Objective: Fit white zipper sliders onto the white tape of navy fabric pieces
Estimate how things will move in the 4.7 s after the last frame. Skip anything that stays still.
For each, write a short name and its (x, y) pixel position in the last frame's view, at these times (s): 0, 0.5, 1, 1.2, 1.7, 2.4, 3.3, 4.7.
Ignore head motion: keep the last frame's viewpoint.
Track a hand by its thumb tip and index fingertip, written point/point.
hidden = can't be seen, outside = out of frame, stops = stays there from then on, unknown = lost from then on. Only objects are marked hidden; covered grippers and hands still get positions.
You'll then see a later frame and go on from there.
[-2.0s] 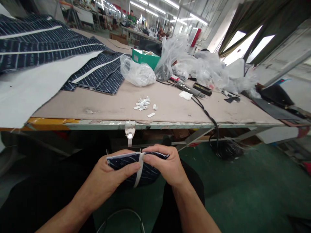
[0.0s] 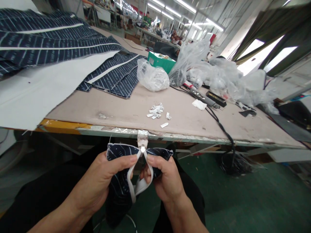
navy striped fabric piece with white zipper tape: (128, 173) (130, 170) (131, 171) (131, 171) (132, 170) (133, 172) (135, 168) (140, 156)
left hand: (142, 155)/(143, 161) (144, 155)/(143, 160) (142, 154)/(140, 166) (141, 156)/(139, 169) (143, 155)/(143, 158) (142, 157)/(140, 159) (143, 152)/(140, 158) (142, 157)/(140, 151)
right hand: (147, 156)/(149, 171) (147, 153)/(149, 170) (146, 155)/(147, 169) (146, 155)/(147, 171) (146, 155)/(144, 166) (145, 155)/(142, 163) (145, 152)/(143, 154) (153, 134)/(150, 132)

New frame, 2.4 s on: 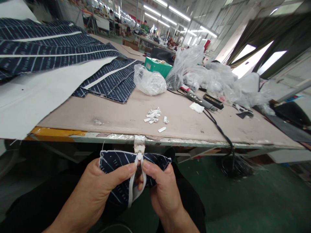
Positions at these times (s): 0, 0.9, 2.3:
navy striped fabric piece with white zipper tape: (129, 181) (132, 176) (137, 163)
left hand: (138, 164)/(137, 167) (140, 159)/(136, 165) (139, 164)/(137, 158)
right hand: (142, 162)/(139, 171) (142, 159)/(140, 161) (150, 139)/(148, 138)

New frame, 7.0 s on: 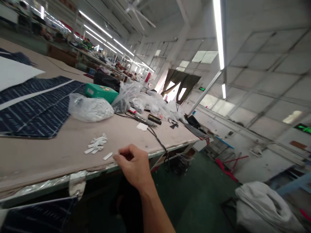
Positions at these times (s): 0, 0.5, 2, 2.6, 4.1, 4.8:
white zipper slider: (117, 154) (77, 206) (79, 197) stops
right hand: (114, 155)/(116, 154) (76, 211)/(74, 210) (83, 228)/(83, 224) outside (85, 201)/(92, 216) (86, 198)/(93, 214)

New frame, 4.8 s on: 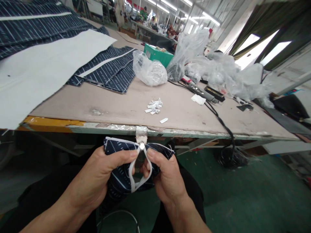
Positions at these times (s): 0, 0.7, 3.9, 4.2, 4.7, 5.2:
navy striped fabric piece with white zipper tape: (129, 168) (136, 165) (93, 161) (93, 159) (91, 158) (80, 166)
white zipper slider: hidden hidden (159, 141) (138, 161) (134, 145) (137, 146)
left hand: (142, 152)/(138, 152) (137, 160)/(138, 161) (90, 159)/(82, 151) (87, 159)/(91, 147) (87, 172)/(90, 154) (80, 168)/(76, 155)
right hand: (148, 149)/(152, 164) (146, 160)/(142, 155) (163, 131)/(159, 131) (142, 155)/(139, 147) (136, 146)/(132, 143) (134, 151)/(134, 144)

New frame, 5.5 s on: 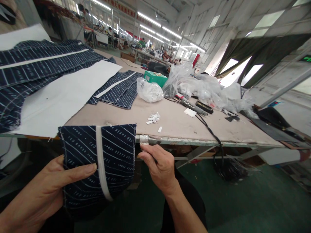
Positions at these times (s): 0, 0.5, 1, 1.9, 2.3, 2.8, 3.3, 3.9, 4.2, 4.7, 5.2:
navy striped fabric piece with white zipper tape: (101, 165) (105, 166) (143, 186) (142, 175) (136, 172) (133, 170) (134, 169) (135, 169) (135, 168) (136, 169) (139, 167)
left hand: (103, 166)/(101, 152) (105, 169)/(103, 158) (143, 185)/(143, 177) (146, 168)/(143, 172) (145, 159)/(140, 167) (143, 154)/(136, 171) (147, 154)/(142, 165) (146, 154)/(143, 163) (147, 153)/(143, 163) (147, 153)/(141, 163) (147, 150)/(143, 157)
right hand: (141, 152)/(138, 148) (144, 149)/(141, 141) (149, 170)/(149, 166) (144, 177)/(146, 176) (150, 167)/(150, 177) (149, 159)/(150, 175) (148, 157)/(150, 172) (149, 154)/(153, 169) (148, 153)/(152, 167) (147, 153)/(149, 167) (146, 151)/(147, 160)

